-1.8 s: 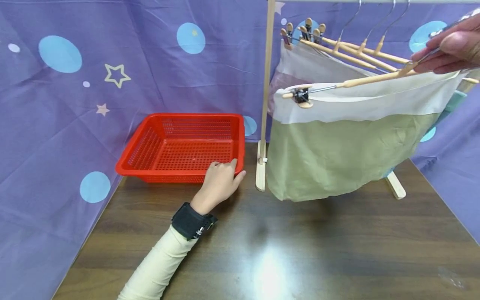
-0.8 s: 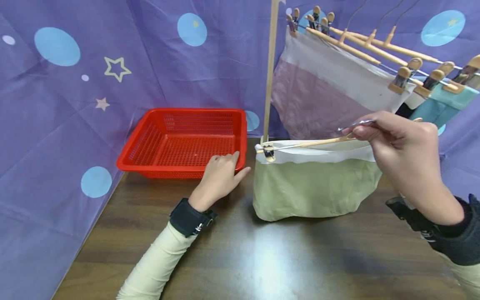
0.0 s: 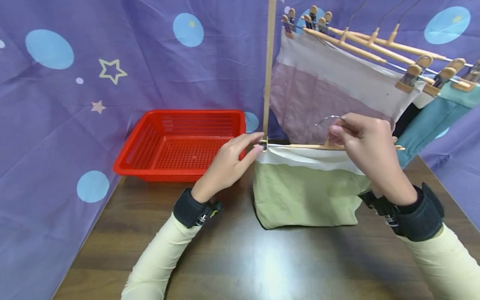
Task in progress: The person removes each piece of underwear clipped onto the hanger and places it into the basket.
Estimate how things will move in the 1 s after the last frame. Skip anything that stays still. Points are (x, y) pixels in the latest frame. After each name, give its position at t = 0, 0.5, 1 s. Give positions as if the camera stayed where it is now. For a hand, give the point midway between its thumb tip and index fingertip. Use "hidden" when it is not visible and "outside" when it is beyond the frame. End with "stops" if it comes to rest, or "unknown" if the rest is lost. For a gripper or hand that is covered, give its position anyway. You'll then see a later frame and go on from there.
left hand: (258, 143) (267, 140) (264, 142)

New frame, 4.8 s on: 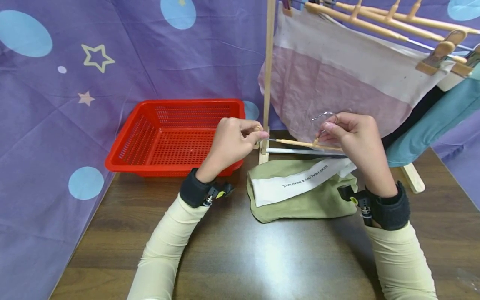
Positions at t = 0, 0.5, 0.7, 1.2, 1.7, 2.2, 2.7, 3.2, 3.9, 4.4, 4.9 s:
wooden clip hanger: (315, 146) (306, 151) (298, 152) (291, 150) (307, 150) (317, 161) (324, 158) (327, 157) (330, 174) (331, 159) (336, 148)
green underwear with white waistband: (300, 190) (300, 190) (300, 191) (296, 192) (293, 192) (290, 194) (283, 189) stops
left hand: (259, 136) (254, 131) (252, 124) (239, 108) (275, 139) (290, 150) (279, 144) (278, 147) (280, 148) (279, 142) (276, 142)
right hand: (316, 128) (308, 132) (303, 133) (305, 132) (312, 131) (318, 135) (324, 131) (325, 129) (314, 144) (326, 148) (327, 135)

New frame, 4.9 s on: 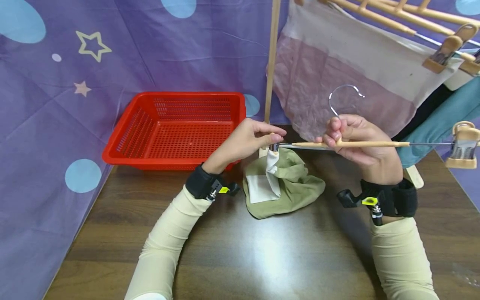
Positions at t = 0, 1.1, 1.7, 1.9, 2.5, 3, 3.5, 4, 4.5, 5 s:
wooden clip hanger: (339, 144) (336, 137) (336, 136) (336, 136) (340, 138) (341, 138) (340, 139) (338, 140) (342, 142) (343, 154)
left hand: (278, 137) (271, 140) (271, 138) (271, 140) (272, 137) (272, 136) (272, 134) (271, 135) (274, 138) (285, 146)
right hand: (331, 131) (327, 121) (328, 120) (328, 120) (333, 122) (334, 123) (335, 123) (333, 124) (336, 125) (339, 133)

